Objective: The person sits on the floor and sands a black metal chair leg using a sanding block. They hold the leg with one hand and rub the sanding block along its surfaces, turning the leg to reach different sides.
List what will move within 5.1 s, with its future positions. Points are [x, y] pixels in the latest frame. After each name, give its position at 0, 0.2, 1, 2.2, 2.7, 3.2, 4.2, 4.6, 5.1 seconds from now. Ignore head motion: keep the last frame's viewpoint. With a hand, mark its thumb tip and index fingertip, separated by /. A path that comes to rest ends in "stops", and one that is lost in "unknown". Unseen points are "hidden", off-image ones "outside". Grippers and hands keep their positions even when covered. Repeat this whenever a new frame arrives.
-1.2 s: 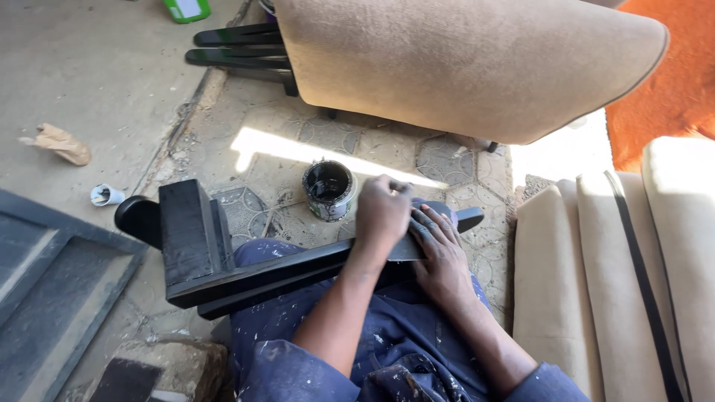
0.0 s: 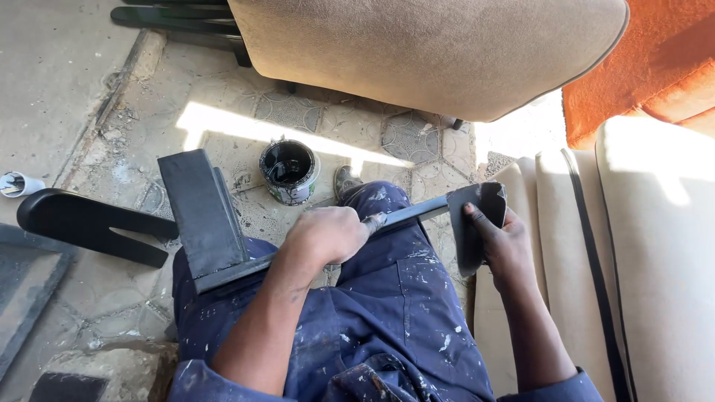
black L-shaped chair leg: [274, 264] [286, 272] [281, 274] [331, 247] [339, 244] [340, 247] [339, 249] [337, 248] [338, 243]
grey sanding pad: [474, 223] [461, 224] [443, 220] [432, 224] [494, 221] [420, 249] [507, 207] [508, 199] [467, 214]
left hand: [363, 229]/[346, 240] [374, 237]/[363, 247] [372, 184]/[360, 233] [376, 181]/[361, 219] [400, 213]/[374, 244] [391, 217]/[366, 251] [394, 204]/[367, 245] [391, 201]/[366, 243] [381, 217]/[366, 251]
right hand: [464, 210]/[473, 221] [446, 205]/[460, 218] [464, 253]/[440, 209] [456, 251]/[432, 200] [474, 204]/[488, 216] [403, 226]/[419, 244] [524, 222]/[509, 190] [508, 227]/[500, 183] [473, 242]/[458, 197]

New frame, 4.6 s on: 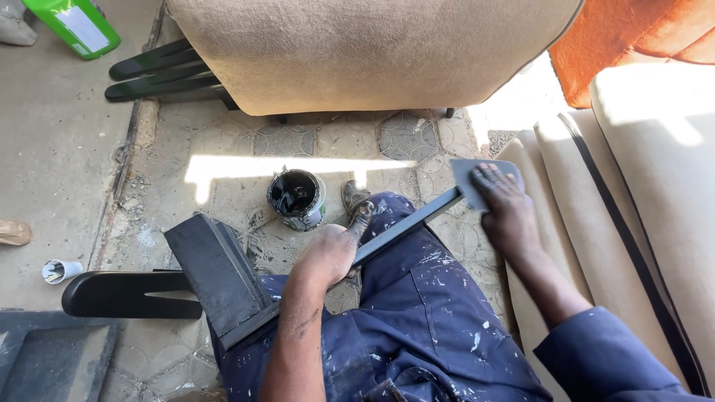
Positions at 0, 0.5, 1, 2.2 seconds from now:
black L-shaped chair leg: [330, 274] [331, 268] [331, 266] [293, 283]
grey sanding pad: [484, 182] [445, 208] [401, 240] [390, 238]
left hand: [368, 216]/[357, 261] [365, 233]/[361, 268] [345, 218]/[345, 238] [333, 232]/[342, 225]
right hand: [493, 209]/[471, 170] [460, 233]/[431, 195] [426, 263]/[387, 224] [400, 278]/[370, 229]

